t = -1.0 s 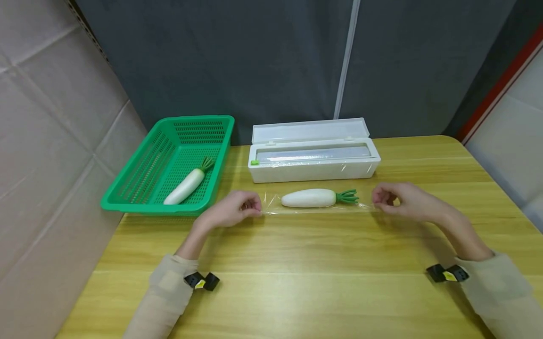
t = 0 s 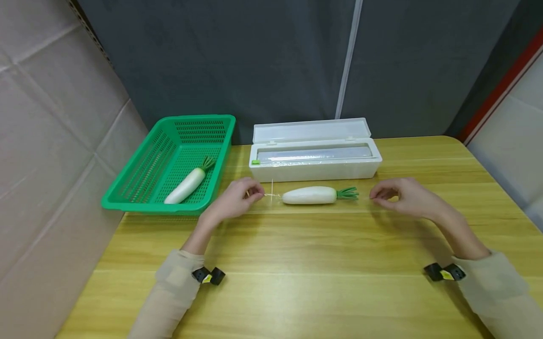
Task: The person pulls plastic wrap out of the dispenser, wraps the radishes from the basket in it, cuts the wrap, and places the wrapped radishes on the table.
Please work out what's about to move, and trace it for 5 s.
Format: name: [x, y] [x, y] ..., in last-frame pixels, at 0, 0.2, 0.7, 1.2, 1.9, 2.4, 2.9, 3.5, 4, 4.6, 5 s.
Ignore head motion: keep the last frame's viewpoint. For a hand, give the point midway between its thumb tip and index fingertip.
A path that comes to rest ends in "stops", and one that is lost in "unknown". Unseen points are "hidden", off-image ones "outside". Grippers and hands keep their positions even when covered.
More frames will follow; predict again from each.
white radish with green stem: [315, 196] [315, 193] [315, 192] [315, 190] [315, 191] [315, 186] stops
clear plastic wrap sheet: [316, 190] [317, 189] [317, 188] [318, 188] [318, 187] [318, 183] [318, 179] stops
left hand: [263, 196] [264, 193] [267, 186] [271, 185] [274, 183] [272, 180] stops
right hand: [375, 202] [374, 201] [373, 198] [374, 196] [371, 187] [367, 183] [366, 177] [363, 177] stops

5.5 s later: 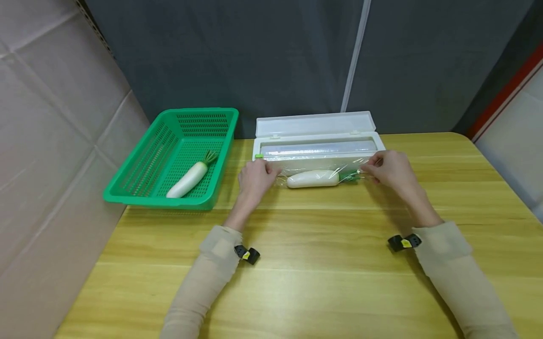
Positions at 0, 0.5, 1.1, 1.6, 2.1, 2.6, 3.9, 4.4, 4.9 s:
left hand: [275, 174] [272, 174] [273, 173] [276, 176] [275, 179] [274, 178] [269, 162] [261, 154] [266, 153]
right hand: [368, 169] [371, 169] [374, 168] [370, 168] [371, 166] [364, 165] [361, 158] [340, 157] [318, 157]

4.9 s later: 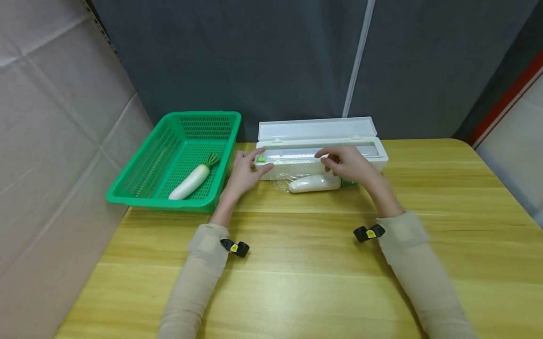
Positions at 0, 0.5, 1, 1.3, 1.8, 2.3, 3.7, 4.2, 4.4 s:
green sliding cutter tab: [261, 159] [261, 159] [261, 159] [261, 159] hidden hidden [265, 158] [268, 158] [280, 159]
right hand: [319, 160] [298, 159] [279, 156] [269, 156] [257, 158] [258, 159] [268, 159] [271, 159] [280, 159]

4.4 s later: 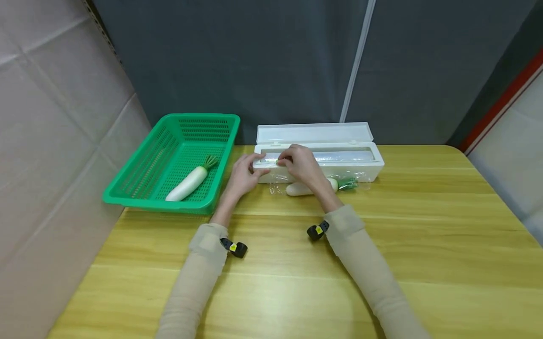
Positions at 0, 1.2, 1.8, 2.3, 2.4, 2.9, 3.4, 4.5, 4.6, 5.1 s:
green sliding cutter tab: [277, 162] [313, 161] [315, 161] [346, 160] [349, 159] [368, 159] [370, 159] [375, 158] [376, 158] hidden
right hand: [277, 162] [314, 161] [317, 160] [348, 159] [352, 158] [373, 158] [375, 157] [383, 157] [383, 156] [377, 155]

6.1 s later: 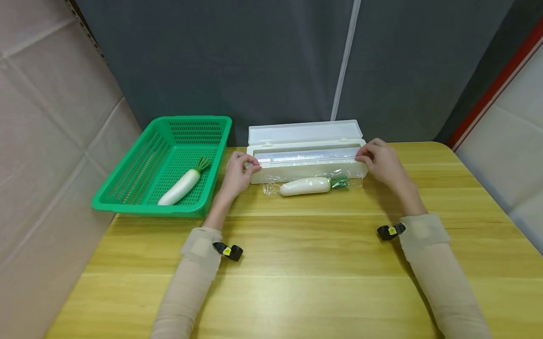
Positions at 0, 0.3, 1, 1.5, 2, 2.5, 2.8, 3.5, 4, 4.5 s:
left hand: [258, 167] [257, 168] [258, 168] [258, 169] [259, 171] [264, 175] [264, 180] [267, 191] [268, 197] [269, 197]
right hand: [361, 158] [361, 158] [360, 160] [361, 160] [362, 159] [359, 160] [359, 163] [361, 171] [358, 178] [356, 182]

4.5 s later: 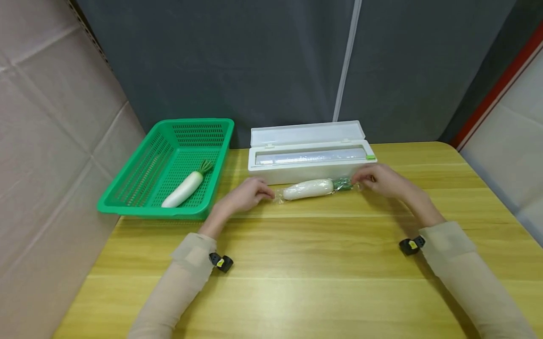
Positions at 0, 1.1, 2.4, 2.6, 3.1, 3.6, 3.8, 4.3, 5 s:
white radish with green stem: [313, 188] [313, 186] [312, 195] [312, 195] [312, 186] [315, 178] [318, 173] stops
clear plastic wrap sheet: [316, 188] [316, 186] [316, 195] [315, 195] [317, 185] [320, 177] [323, 171] [324, 166] [322, 170]
left hand: [271, 199] [275, 190] [280, 201] [279, 201] [278, 194] [279, 192] [280, 191] [285, 184] [278, 176]
right hand: [358, 183] [356, 180] [355, 196] [356, 196] [360, 185] [362, 169] [364, 161] [365, 158] [377, 163]

